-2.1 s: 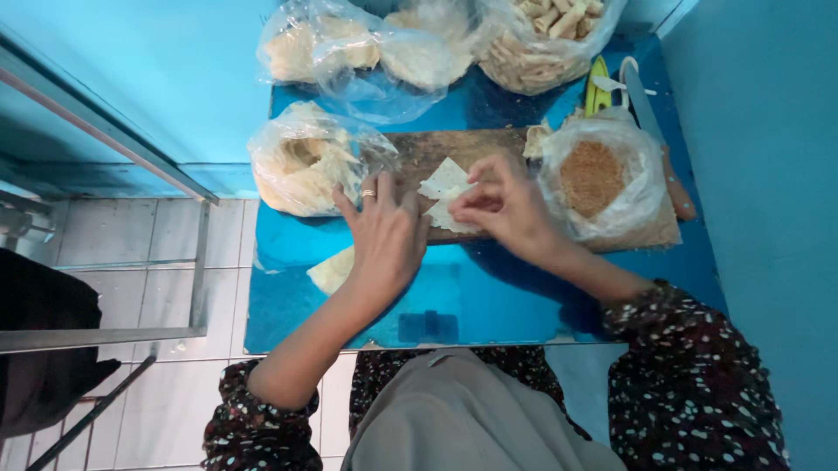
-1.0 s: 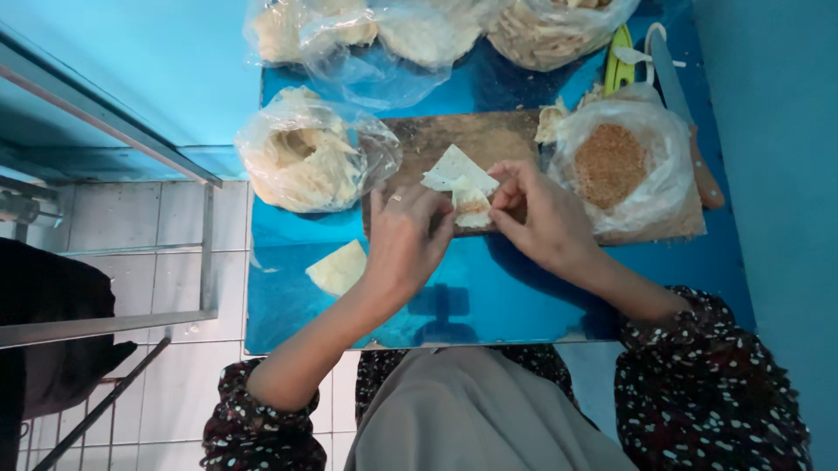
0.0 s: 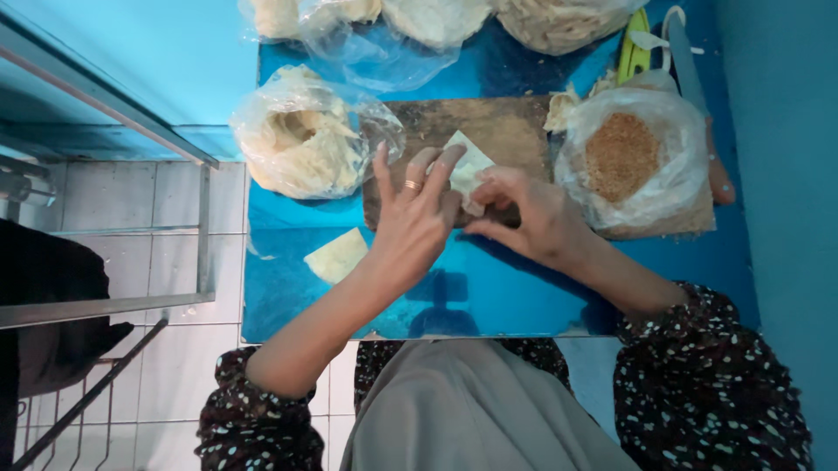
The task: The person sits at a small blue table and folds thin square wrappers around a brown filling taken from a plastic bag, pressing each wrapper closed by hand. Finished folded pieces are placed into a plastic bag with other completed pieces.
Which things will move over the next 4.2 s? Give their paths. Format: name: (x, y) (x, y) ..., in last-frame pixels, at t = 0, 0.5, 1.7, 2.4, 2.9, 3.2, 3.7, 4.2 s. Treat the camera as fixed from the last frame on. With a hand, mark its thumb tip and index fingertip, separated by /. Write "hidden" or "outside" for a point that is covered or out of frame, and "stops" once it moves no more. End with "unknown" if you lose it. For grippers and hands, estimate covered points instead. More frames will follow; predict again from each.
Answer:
thin pale wrapper with brown filling: (470, 201) (467, 189) (468, 180) (468, 178) (471, 179) (468, 174) (475, 165) (473, 140)
left hand: (449, 208)/(444, 200) (457, 189)/(450, 184) (462, 189)/(456, 185) (454, 185)/(459, 170) (455, 194)/(453, 180) (459, 186)/(458, 167) (460, 182)/(464, 157) (448, 175)/(443, 158)
right hand: (478, 225)/(489, 177) (472, 192)/(479, 161) (475, 180)/(481, 168) (473, 170)/(483, 156) (471, 171)/(486, 154) (473, 176)/(477, 161) (477, 152)/(483, 135) (473, 136)/(481, 124)

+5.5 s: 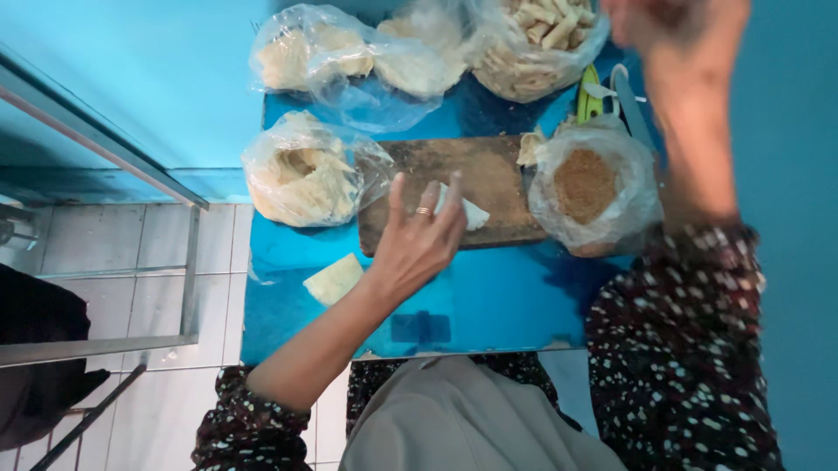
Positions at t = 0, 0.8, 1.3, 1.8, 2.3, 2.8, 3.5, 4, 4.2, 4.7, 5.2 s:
thin pale wrapper: (463, 211) (443, 221) (423, 171) (464, 194) (465, 180) (459, 177) (434, 204) (434, 204) (434, 204) (450, 186) (457, 196)
left hand: (449, 224)/(449, 204) (438, 232)/(425, 230) (417, 183)/(409, 186) (447, 207)/(437, 186) (458, 203)/(431, 174) (428, 172)/(425, 166) (394, 210)/(390, 189) (395, 204)/(392, 185) (411, 211)/(401, 193) (415, 165)/(420, 163) (440, 215)/(435, 209)
right hand: (619, 5)/outside (565, 218)/(566, 184) (560, 214)/(568, 180) (566, 209)/(564, 191) (565, 213)/(562, 202) (553, 214)/(556, 204) (562, 217)/(562, 206) (561, 207)/(571, 195) (560, 208)/(571, 198) (560, 209)/(570, 200) (565, 204)/(571, 192)

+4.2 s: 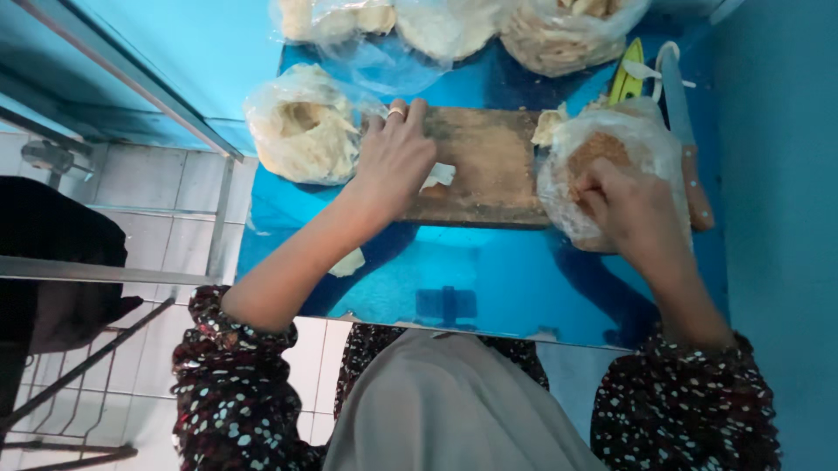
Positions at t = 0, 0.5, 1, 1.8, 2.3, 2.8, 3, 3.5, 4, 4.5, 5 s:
thin pale wrapper: (439, 174) (454, 156) (460, 167) (439, 177) (438, 175) (448, 177) (450, 176) (448, 175) (449, 175) (440, 175) (439, 166)
left hand: (419, 180)/(411, 160) (427, 132)/(433, 130) (447, 187)/(443, 180) (424, 187)/(423, 174) (421, 195)/(424, 177) (439, 190)/(437, 181) (436, 191)/(445, 174) (441, 192)/(443, 184) (440, 190)/(442, 181) (430, 204)/(429, 198) (441, 191)/(435, 182)
right hand: (577, 195)/(590, 185) (577, 196)/(589, 187) (585, 191)/(593, 179) (454, 172)/(457, 164) (473, 193)/(445, 166) (485, 185)/(483, 146) (485, 183)/(487, 145) (487, 191)/(489, 150) (485, 188)/(484, 145) (472, 185)/(475, 143) (462, 180)/(464, 143)

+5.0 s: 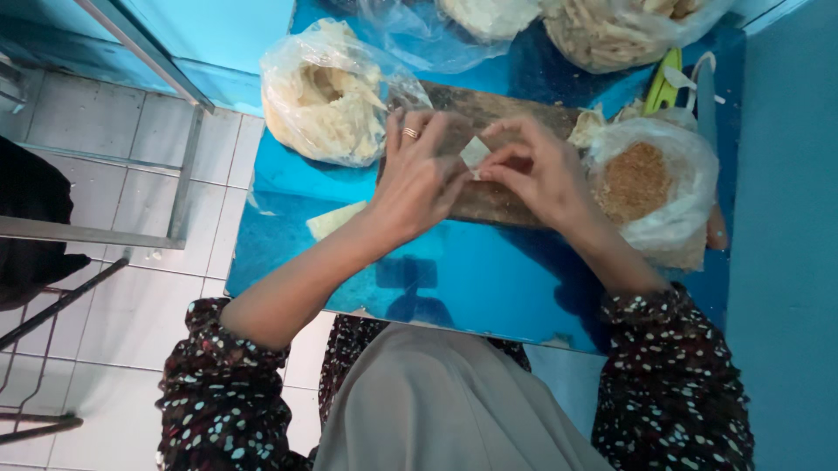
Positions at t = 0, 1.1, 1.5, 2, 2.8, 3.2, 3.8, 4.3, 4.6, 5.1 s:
thin pale wrapper: (475, 158) (474, 159) (478, 160) (477, 154) (475, 152) (474, 148) (472, 147) (477, 136) (475, 125) hidden
left hand: (464, 181)/(460, 172) (468, 188)/(458, 180) (466, 170)/(464, 165) (466, 169)/(461, 159) (467, 166)/(465, 154) (463, 156)/(459, 151) (455, 124)/(463, 104) (421, 98)/(446, 62) (433, 101)/(445, 72) (474, 179)/(488, 153)
right hand: (486, 172)/(494, 133) (484, 174)/(497, 140) (486, 172)/(490, 157) (483, 168)/(495, 147) (482, 165)/(492, 149) (484, 164)/(487, 148) (483, 142)/(486, 124) (502, 107)/(503, 65) (474, 130)/(472, 90) outside

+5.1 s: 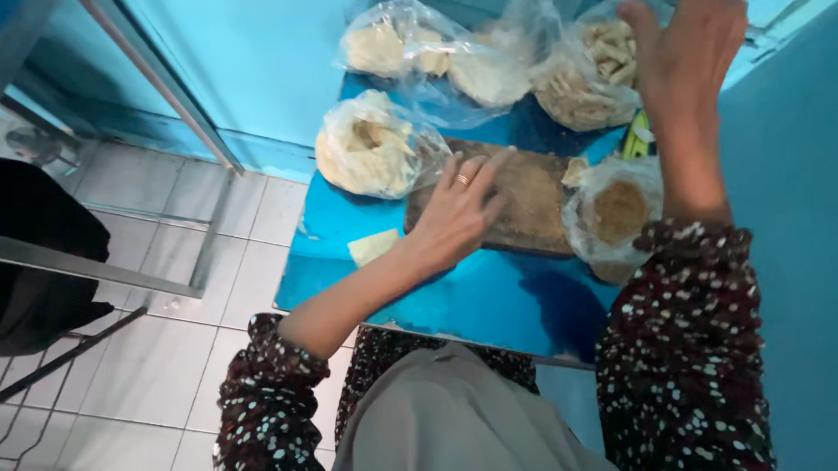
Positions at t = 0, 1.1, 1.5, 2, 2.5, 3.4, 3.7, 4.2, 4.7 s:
small stack of pale wrappers: (375, 247) (376, 261) (468, 219) (491, 218) (515, 260) (531, 165) (509, 227) (470, 219) (446, 233)
left hand: (486, 215)/(497, 194) (309, 239)/(297, 221) (306, 239)/(297, 227) (306, 240)/(296, 227) (312, 239)/(304, 225) (448, 236)/(440, 203) (464, 235)/(473, 210) (438, 229)/(437, 198) (452, 247)/(442, 212)
right hand: (621, 13)/outside (387, 270)/(375, 246) (479, 223)/(467, 182) (501, 208)/(497, 195) (510, 260)/(513, 253) (517, 167)/(512, 135) (499, 216)/(480, 182) (472, 250)/(474, 230) (486, 227)/(489, 199)

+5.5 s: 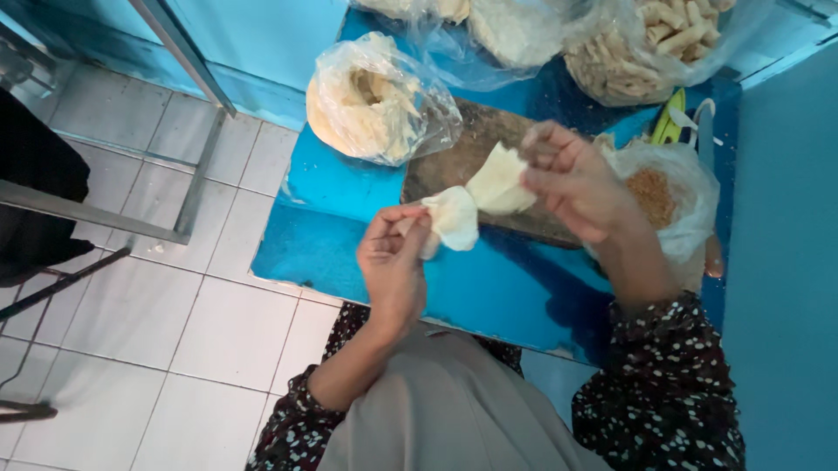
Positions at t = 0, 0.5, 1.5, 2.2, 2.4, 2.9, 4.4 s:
small stack of pale wrappers: (452, 217) (426, 219) (439, 224) (428, 228) (431, 230) (424, 233) (434, 238)
thin pale wrapper piece: (501, 182) (494, 156) (493, 160) (493, 160) (493, 160) (499, 163) (499, 137)
thin pale wrapper piece: hidden hidden (513, 181) (492, 194) (491, 199) (495, 189) (495, 189)
left hand: (425, 220)/(420, 211) (403, 221)/(396, 213) (429, 224)/(427, 206) (416, 226)/(418, 210) (419, 227)/(423, 213) (414, 229)/(421, 216) (423, 230)/(433, 223)
right hand: (527, 178)/(532, 144) (510, 181)/(506, 158) (526, 186)/(533, 145) (511, 195)/(512, 159) (514, 198)/(519, 163) (505, 147)/(503, 116) (507, 167)/(513, 124)

